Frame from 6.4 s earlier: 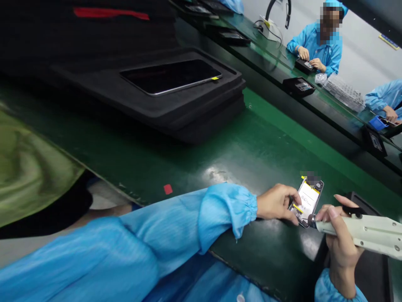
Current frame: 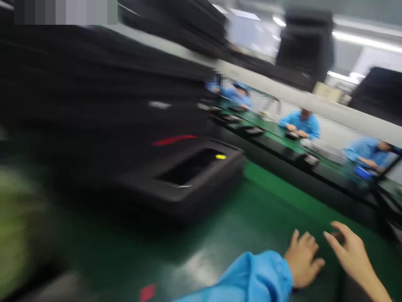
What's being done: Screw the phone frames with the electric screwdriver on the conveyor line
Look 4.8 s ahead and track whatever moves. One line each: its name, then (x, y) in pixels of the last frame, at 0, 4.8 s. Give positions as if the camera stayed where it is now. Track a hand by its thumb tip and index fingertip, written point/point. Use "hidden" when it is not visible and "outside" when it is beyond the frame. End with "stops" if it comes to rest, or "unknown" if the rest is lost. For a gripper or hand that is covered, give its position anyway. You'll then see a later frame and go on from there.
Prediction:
left hand: (325, 265)/(323, 250) (350, 258)/(351, 242)

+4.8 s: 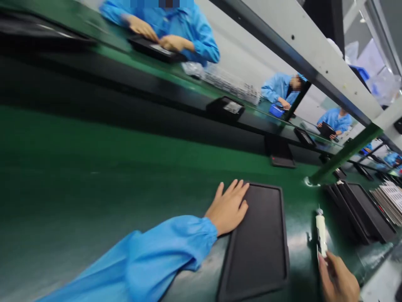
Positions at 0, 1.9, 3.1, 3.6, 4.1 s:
smartphone with yellow tab: hidden hidden (256, 240) (175, 221) (170, 239)
black foam tray: (258, 241) (258, 241) hidden (149, 274) (173, 266)

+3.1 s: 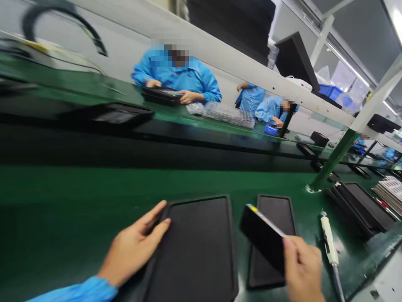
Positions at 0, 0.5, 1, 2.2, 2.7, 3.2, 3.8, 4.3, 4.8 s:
smartphone with yellow tab: (267, 239) (200, 235) (198, 252) (201, 245) (208, 261) (8, 250) hidden hidden hidden
black foam tray: hidden (187, 279) (203, 274) (203, 274) (199, 277) outside hidden hidden hidden
right hand: (292, 250)/(284, 251) (185, 267)/(182, 259) (224, 287)/(223, 272) (236, 274)/(236, 255) (236, 248)/(235, 262) (24, 236)/(88, 206) outside/(47, 241) (295, 179)/(296, 176) (291, 168)/(294, 166)

